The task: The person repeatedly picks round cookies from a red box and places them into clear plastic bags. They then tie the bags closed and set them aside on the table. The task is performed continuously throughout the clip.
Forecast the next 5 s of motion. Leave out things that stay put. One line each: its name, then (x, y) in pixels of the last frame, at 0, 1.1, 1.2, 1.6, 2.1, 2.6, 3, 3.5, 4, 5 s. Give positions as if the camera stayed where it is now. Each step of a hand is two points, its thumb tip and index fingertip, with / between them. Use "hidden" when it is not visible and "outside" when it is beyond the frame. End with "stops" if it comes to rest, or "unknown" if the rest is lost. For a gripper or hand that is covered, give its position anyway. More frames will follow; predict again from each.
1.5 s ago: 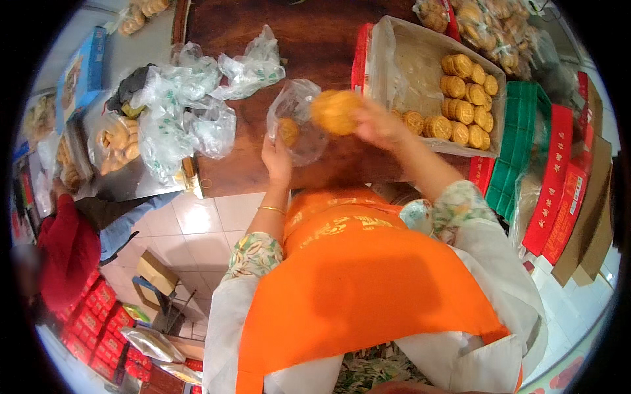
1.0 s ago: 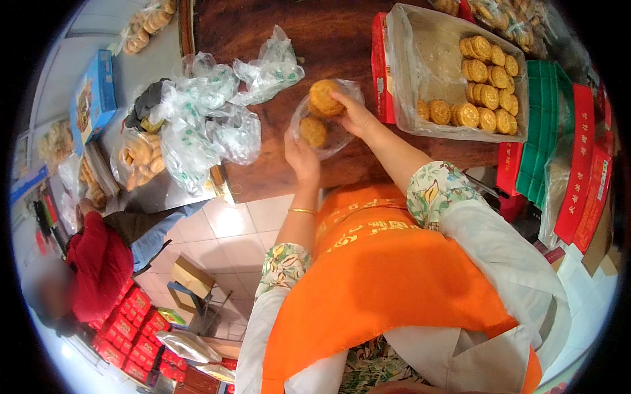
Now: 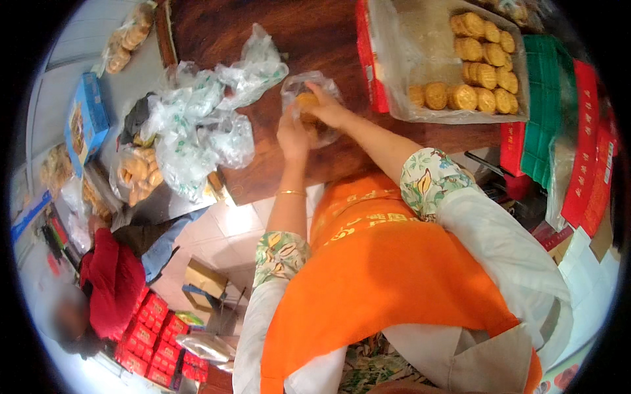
clear plastic bag: (312, 106) (312, 114) (312, 111) (299, 122) (309, 127) (319, 134) (327, 134) (314, 136) stops
stack of round golden cookies: (307, 104) (305, 110) (305, 110) (305, 110) (316, 115) hidden hidden hidden hidden hidden
round golden cookie: hidden (333, 112) (304, 124) (301, 127) (307, 130) hidden hidden hidden hidden hidden
left hand: (295, 114)/(292, 104) (288, 147)/(285, 141) (286, 147)/(285, 144) (278, 148)/(279, 144) (281, 155)/(277, 152) (307, 139)/(306, 132) (328, 134)/(332, 120) (294, 126)/(293, 123) (312, 124)/(317, 110) (307, 117)/(297, 106)
right hand: (301, 107)/(301, 89) (340, 117)/(333, 97) (305, 126)/(302, 111) (310, 94)/(308, 79) (357, 95)/(356, 89) (311, 104)/(308, 102) (306, 135)/(298, 127) (318, 124)/(310, 135) (318, 123)/(320, 116) (317, 127)/(317, 123)

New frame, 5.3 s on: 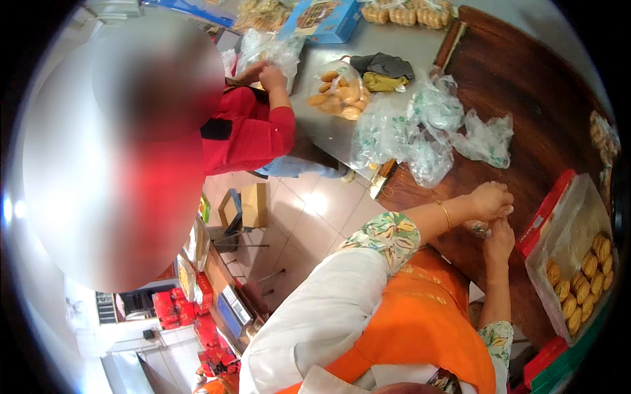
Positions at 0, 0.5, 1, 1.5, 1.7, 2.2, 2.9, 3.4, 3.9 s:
clear plastic bag: (479, 227) (481, 218) (480, 218) (475, 207) (474, 206) (473, 202) (478, 205) (481, 208) (490, 208)
left hand: (509, 208)/(504, 205) (486, 178)/(483, 184) (492, 180)/(488, 184) (509, 214)/(505, 209) (508, 217)/(502, 207) (487, 207)/(487, 202) (479, 204)/(489, 197) (486, 197)/(486, 199) (481, 194)/(483, 185)
right hand: (493, 225)/(496, 216) (484, 243)/(485, 244) (487, 214)/(485, 218) (485, 216)/(491, 207) (485, 216)/(491, 207) (489, 216)/(491, 215) (487, 199)/(485, 195) (491, 202)/(496, 201) (494, 223)/(501, 214)

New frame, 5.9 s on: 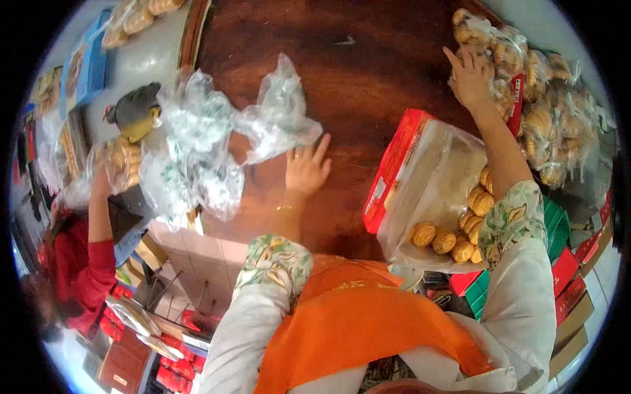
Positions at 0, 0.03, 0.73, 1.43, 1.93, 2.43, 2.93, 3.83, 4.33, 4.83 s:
clear plastic bag: (276, 123) (276, 123) (264, 120) (273, 167) (298, 184) (335, 187) (312, 196) (315, 179) (311, 181) (315, 187)
stack of round golden cookies: (463, 250) (463, 250) (463, 250) (463, 250) (463, 250) (463, 250) (463, 250) (441, 234) (442, 254) (423, 238)
left hand: (324, 162)/(324, 137) (326, 161)/(325, 137) (260, 149)/(254, 138) (212, 188)/(212, 177) (244, 208)/(242, 202) (293, 221)/(285, 210) (263, 208)/(261, 198) (284, 204)/(277, 202) (281, 208)/(272, 207) (288, 214)/(271, 211)
right hand: (444, 78)/(439, 54) (439, 75)/(435, 52) (267, 176)/(274, 173) (317, 173)/(315, 159) (338, 202)/(335, 194) (383, 172)/(377, 169) (356, 213)/(358, 201) (435, 230)/(442, 208) (434, 244)/(439, 218) (417, 238)/(415, 208)

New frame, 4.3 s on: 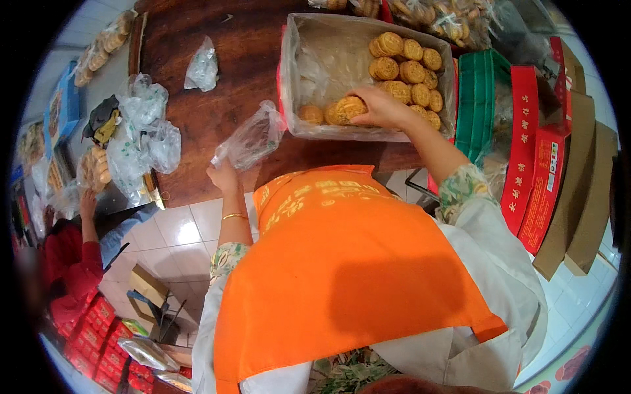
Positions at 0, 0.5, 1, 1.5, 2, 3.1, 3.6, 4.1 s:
clear plastic bag: (250, 137) (251, 138) (254, 137) (256, 140) (237, 133) stops
stack of round golden cookies: (350, 108) (334, 112) (327, 97) (240, 153) (222, 139) (225, 144) (222, 148) (220, 146)
stack of round golden cookies: (394, 92) (394, 92) (394, 92) (394, 92) (394, 92) (391, 95) (378, 91) (358, 77)
left hand: (222, 157)/(217, 161) (227, 157)/(214, 162) (227, 157)/(221, 161) (223, 153)/(224, 149) (212, 158)/(212, 149) (218, 152)/(209, 138) (220, 154)/(212, 140) (219, 150)/(216, 140)
right hand: (356, 121)/(347, 95) (340, 127)/(332, 107) (332, 109)/(338, 75) (242, 159)/(245, 143) (226, 150)/(220, 133) (395, 105)/(403, 91) (372, 98)/(382, 90) (356, 92)/(380, 59)

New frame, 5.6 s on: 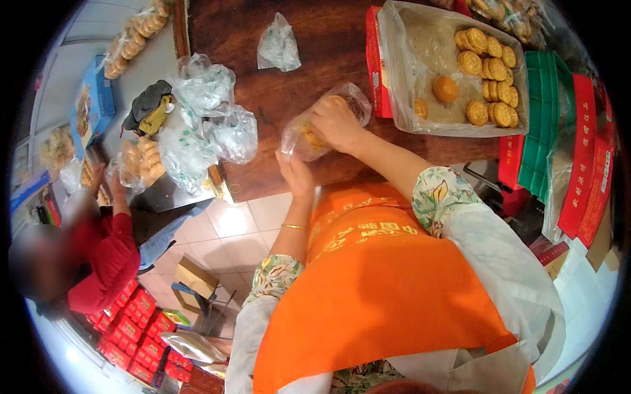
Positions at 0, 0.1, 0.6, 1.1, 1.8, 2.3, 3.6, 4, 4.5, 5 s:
clear plastic bag: (323, 122) (325, 124) (319, 123) (320, 132) (320, 143) (311, 147) (315, 151) (315, 148) (322, 136) (326, 144)
stack of round golden cookies: (314, 136) (314, 139) (315, 144) (316, 149) hidden hidden hidden hidden hidden (311, 139)
stack of round golden cookies: (336, 104) (336, 106) (330, 118) stops
left hand: (290, 152)/(289, 143) (294, 154)/(293, 144) (287, 152)/(288, 144) (289, 163)/(291, 155) (295, 171)/(302, 160) (275, 170)/(284, 159) (313, 184)/(296, 175) (300, 178)/(301, 176) (292, 157)/(298, 157) (297, 150)/(300, 151)
right hand: (313, 129)/(312, 116) (309, 133)/(308, 122) (311, 135)/(303, 122) (323, 144)/(314, 139) (307, 161)/(297, 157) (302, 174)/(292, 166) (297, 163)/(292, 155) (293, 149)/(289, 145) (314, 155)/(308, 155) (437, 88)/(438, 74)

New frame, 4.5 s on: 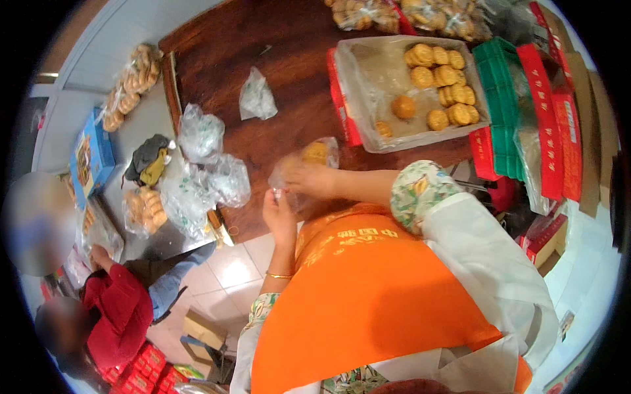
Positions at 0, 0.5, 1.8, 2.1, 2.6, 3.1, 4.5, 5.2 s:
clear plastic bag: (304, 169) (307, 175) (313, 163) (314, 163) (313, 162) (305, 163) (300, 155) (302, 146)
stack of round golden cookies: hidden (294, 173) (302, 171) (302, 172) hidden hidden hidden (292, 155)
stack of round golden cookies: (317, 153) (317, 153) (320, 154) (321, 162) hidden hidden hidden (310, 137)
round golden cookie: (403, 107) (396, 103) (303, 164) (302, 168) hidden hidden hidden hidden
left hand: (280, 190)/(285, 190) (283, 184)/(286, 185) (288, 167)/(289, 164) (289, 164)/(289, 161) (308, 155)/(310, 150) (310, 130)/(313, 123) (300, 129)/(310, 130) (274, 123)/(284, 128)
right hand: (299, 189)/(294, 190) (399, 108)/(396, 96) (336, 153)/(340, 146) (339, 143)/(338, 146) (312, 143)/(304, 137) (302, 142)/(301, 147) (311, 139)/(309, 133) (334, 165)/(331, 163)

